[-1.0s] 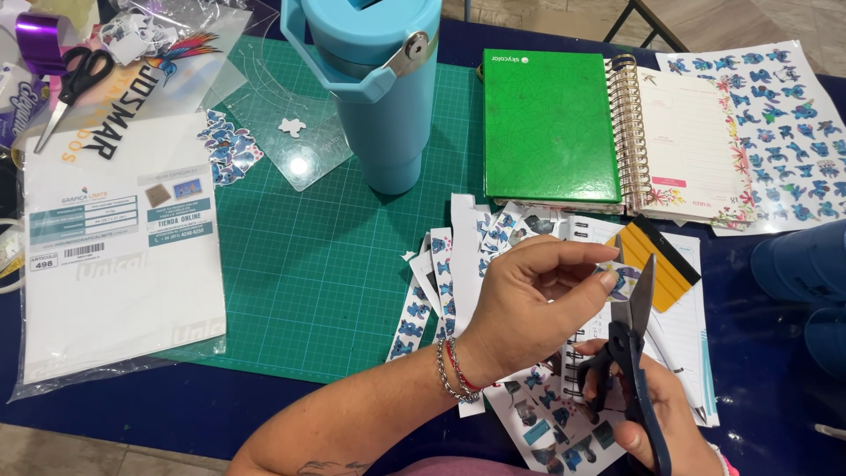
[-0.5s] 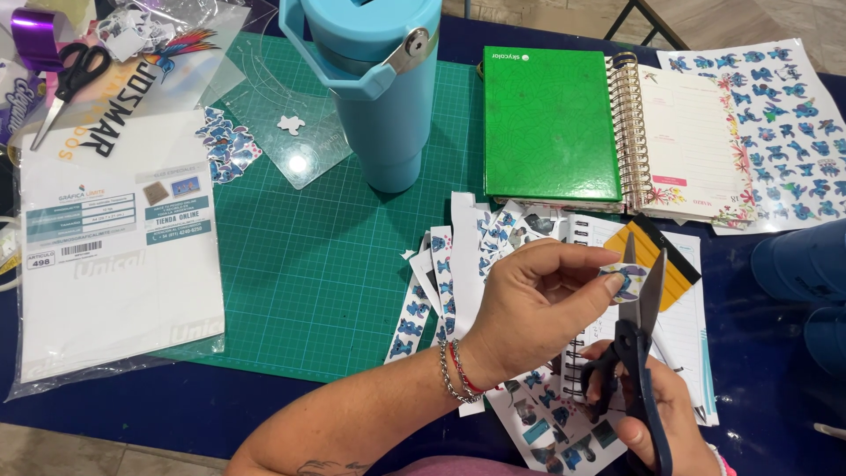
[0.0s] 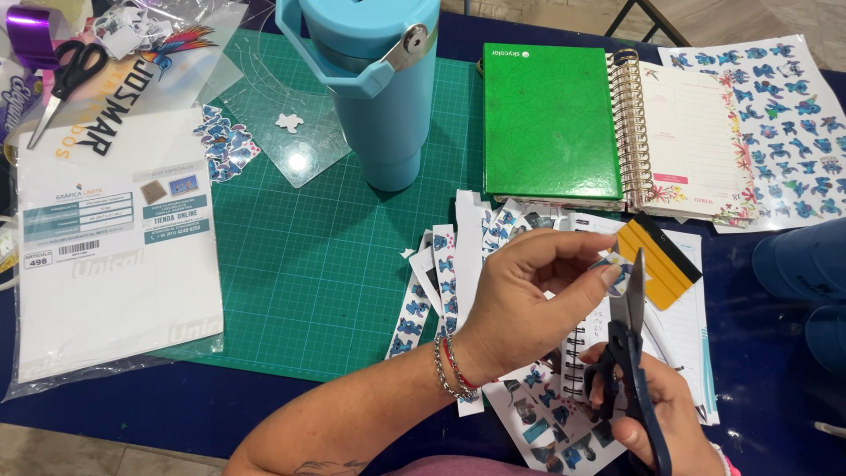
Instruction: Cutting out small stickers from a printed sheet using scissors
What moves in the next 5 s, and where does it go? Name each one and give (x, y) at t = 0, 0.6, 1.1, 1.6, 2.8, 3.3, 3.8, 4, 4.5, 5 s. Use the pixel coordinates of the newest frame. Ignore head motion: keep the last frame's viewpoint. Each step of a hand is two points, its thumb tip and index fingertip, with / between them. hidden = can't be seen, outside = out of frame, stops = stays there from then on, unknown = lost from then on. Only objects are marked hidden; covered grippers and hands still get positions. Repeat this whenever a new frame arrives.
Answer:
large dark blue scissors: (625, 341) (637, 335) (638, 331) (642, 330) (635, 331) stops
small blue cartoon sticker: (616, 272) (627, 276) (632, 276) (635, 288) (620, 274) (605, 264) (602, 257) (600, 253) (600, 245) (615, 265)
left hand: (610, 274)/(611, 246) (617, 284)/(614, 262) (617, 282)/(612, 266) (619, 289)/(622, 277) (604, 269)/(611, 251) (593, 255)/(591, 233) (608, 271)/(590, 230) (606, 271)/(590, 234) (597, 260)/(591, 228) (611, 280)/(607, 248)
right hand: (623, 421)/(589, 365) (628, 418)/(609, 382) (625, 407)/(611, 379) (631, 411)/(605, 363) (627, 411)/(614, 379) (621, 413)/(596, 361) (620, 413)/(604, 399) (621, 414)/(604, 399) (617, 414)/(592, 364) (625, 416)/(602, 377)

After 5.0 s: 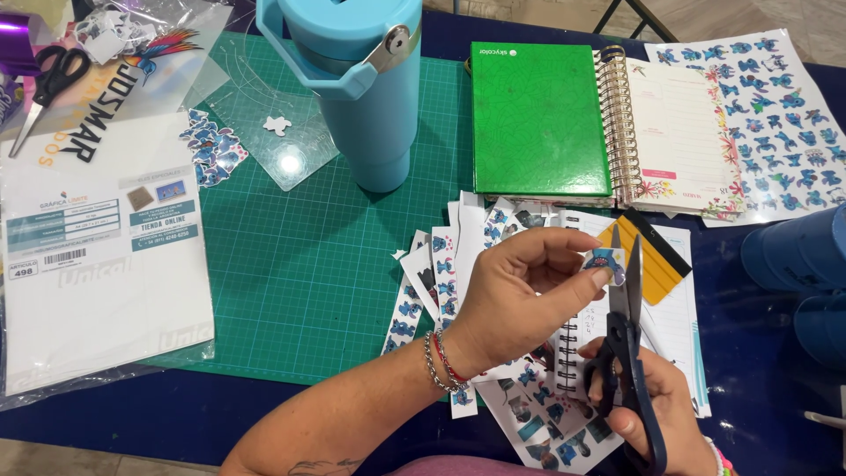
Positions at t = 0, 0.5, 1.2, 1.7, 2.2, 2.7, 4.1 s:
small blue cartoon sticker: (605, 264) (610, 268) (617, 277) (618, 279) (614, 271) (605, 264) (605, 269)
left hand: (602, 279)/(597, 247) (604, 275)/(607, 244) (613, 290)/(613, 260) (615, 293)/(610, 262) (604, 277)/(610, 248) (598, 269)/(600, 246) (591, 267)/(606, 257)

